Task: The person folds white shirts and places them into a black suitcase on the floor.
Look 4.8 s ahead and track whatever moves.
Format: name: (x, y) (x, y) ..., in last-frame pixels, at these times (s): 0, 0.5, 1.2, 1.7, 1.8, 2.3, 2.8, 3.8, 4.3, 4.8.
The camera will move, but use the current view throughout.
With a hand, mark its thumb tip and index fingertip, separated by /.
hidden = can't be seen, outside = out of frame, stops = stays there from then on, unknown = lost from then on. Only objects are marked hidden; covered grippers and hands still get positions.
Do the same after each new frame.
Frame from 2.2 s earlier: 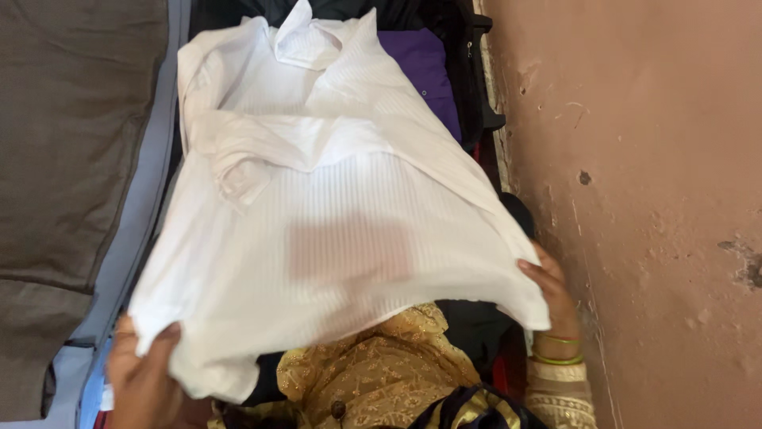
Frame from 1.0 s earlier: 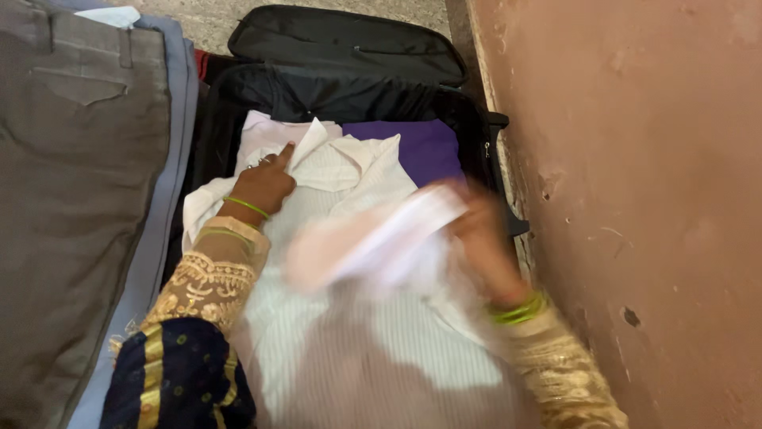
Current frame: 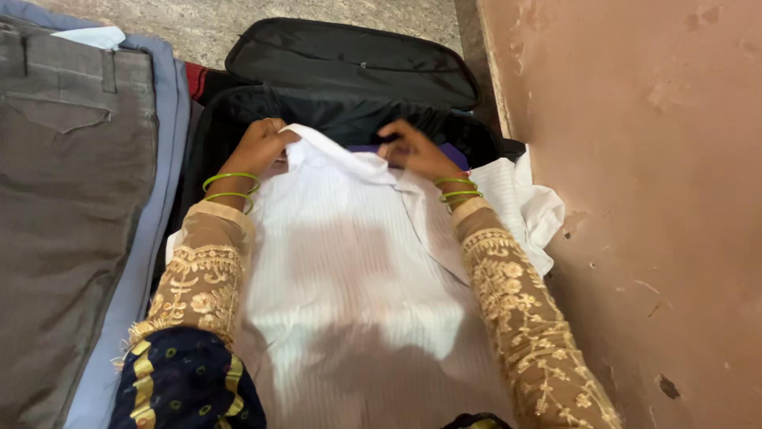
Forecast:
white striped shirt: (357, 292) (354, 297) (353, 304) (357, 307) (357, 307) (357, 308) (357, 307) (355, 307) (358, 299) (369, 318)
left hand: (298, 140)/(290, 143) (292, 157)/(292, 146) (283, 156)/(285, 162) (289, 154)/(302, 159) (290, 156)/(303, 159) (289, 161)/(292, 161) (292, 164)/(292, 152) (276, 165)/(284, 154) (294, 165)/(309, 147) (345, 363)/(364, 334)
right hand: (374, 173)/(374, 130) (376, 160)/(376, 155) (368, 188)/(370, 182) (360, 188)/(365, 175) (350, 196)/(355, 178) (368, 195)/(368, 190) (372, 209)/(363, 198) (394, 186)/(380, 175) (442, 138)/(435, 127) (539, 233)/(546, 241)

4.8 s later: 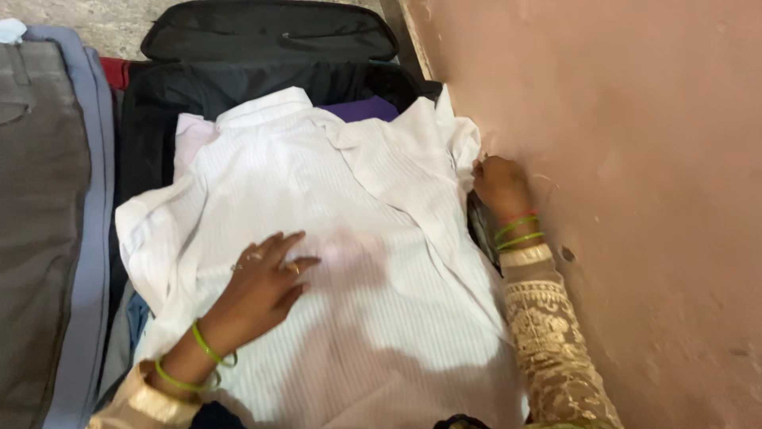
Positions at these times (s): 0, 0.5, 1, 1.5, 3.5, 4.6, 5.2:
white striped shirt: (333, 262) (334, 274) (341, 301) (328, 277) (394, 343) (302, 299) (302, 290)
left hand: (302, 289)/(316, 262) (291, 372)/(297, 335) (242, 270)/(292, 250) (234, 286)/(242, 254) (199, 141)/(218, 133) (213, 210)/(231, 198) (161, 194)/(161, 191)
right hand: (475, 159)/(483, 166) (482, 150)/(486, 146) (376, 303)/(369, 297) (370, 151)/(354, 140) outside (251, 186)/(239, 174) (285, 149)/(256, 150)

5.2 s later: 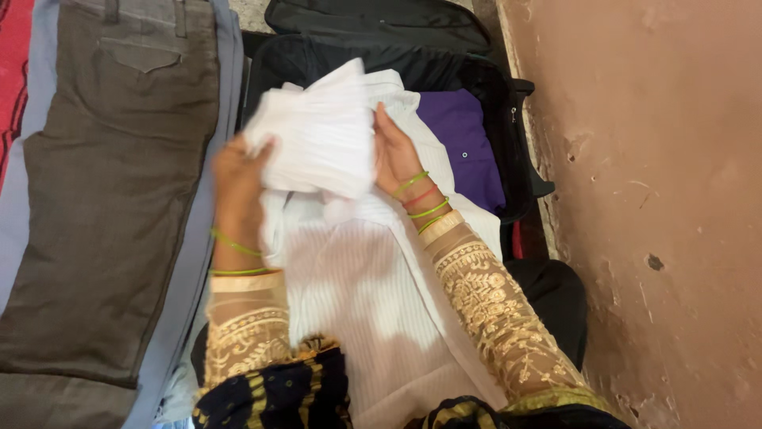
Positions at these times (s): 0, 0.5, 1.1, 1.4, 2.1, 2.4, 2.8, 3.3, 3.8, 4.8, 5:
white striped shirt: (369, 244) (371, 238) (386, 236) (388, 234) (395, 221) (386, 226) (386, 230) (382, 224) (378, 236) (377, 240) (374, 247)
left hand: (265, 134)/(263, 131) (216, 122)/(232, 104) (349, 118)/(357, 95) (313, 101)/(321, 96) (258, 143)/(278, 127) (276, 157)/(281, 140) (242, 141)/(280, 126) (260, 147)/(278, 131) (253, 135)/(287, 123) (261, 144)/(260, 130) (236, 161)/(218, 144)
right hand: (378, 109)/(346, 108) (288, 140)/(299, 104) (493, 46)/(447, 14) (516, 111)/(499, 91) (312, 99)/(306, 80) (248, 142)/(247, 117) (313, 154)/(304, 134) (332, 220)/(324, 211) (327, 198)/(316, 163) (398, 181)/(394, 164) (383, 176)/(380, 158)

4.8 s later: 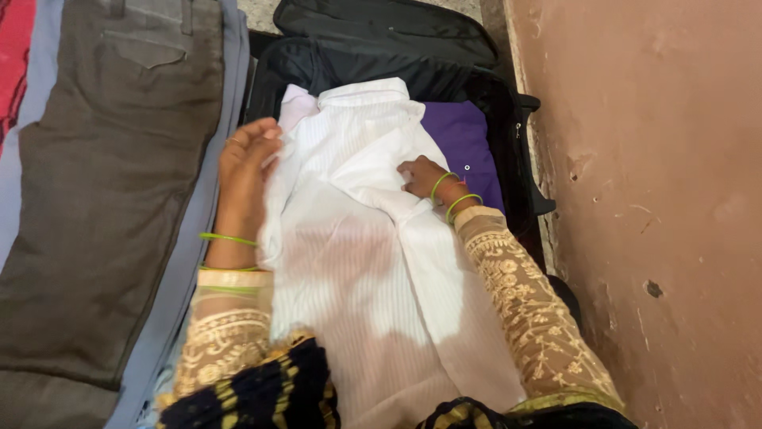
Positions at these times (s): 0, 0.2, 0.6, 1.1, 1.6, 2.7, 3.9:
white striped shirt: (381, 244) (378, 251) (367, 257) (355, 262) (340, 266) (387, 258) (401, 200)
left hand: (272, 142)/(271, 128) (246, 158)/(229, 140) (247, 184)/(240, 199) (257, 221)/(246, 205) (85, 255)/(94, 217) (487, 317)/(473, 226) (322, 73)/(303, 67)
right hand: (404, 186)/(401, 169) (390, 180)/(388, 163) (334, 217)/(327, 204) (264, 155)/(253, 149) (277, 120)/(269, 113) (538, 280)/(503, 269) (567, 101)/(562, 85)

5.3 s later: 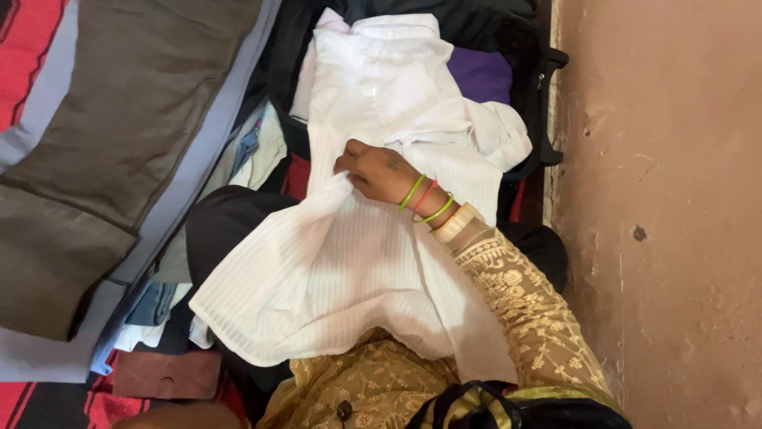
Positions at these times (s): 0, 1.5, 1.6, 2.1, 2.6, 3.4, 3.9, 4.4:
white striped shirt: (387, 203) (408, 196) (409, 193) (408, 206) (409, 212) (412, 206) (415, 210) (417, 215)
left hand: (274, 338)/(283, 296) (338, 290)/(333, 280) (332, 286)/(330, 280) (332, 310)/(315, 309) (327, 295)/(317, 296) (325, 314)/(306, 315) (281, 334)/(276, 324) (271, 344)/(273, 332)
right hand: (351, 176)/(338, 169) (364, 226)/(356, 217) (367, 234)/(360, 227) (346, 259)/(339, 252) (343, 263)/(335, 256) (360, 312)/(351, 293) (340, 360)/(322, 353) (333, 354)/(327, 327)

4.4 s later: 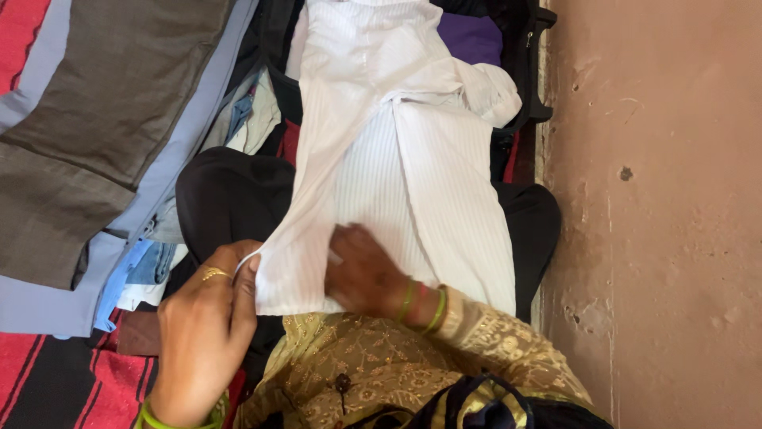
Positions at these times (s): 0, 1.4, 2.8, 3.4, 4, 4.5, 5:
white striped shirt: (395, 153) (393, 149) (393, 147) (385, 138) (380, 134) (373, 90) (382, 83)
left hand: (253, 263)/(255, 253) (336, 316)/(342, 283) (306, 318)/(309, 296) (330, 293)/(338, 260) (355, 129)/(364, 106) (328, 10)/outside outside
right hand: (319, 294)/(312, 269) (359, 262)/(329, 229) (372, 275)/(351, 255) (432, 204)/(424, 188) (479, 93)/(489, 72) outside outside

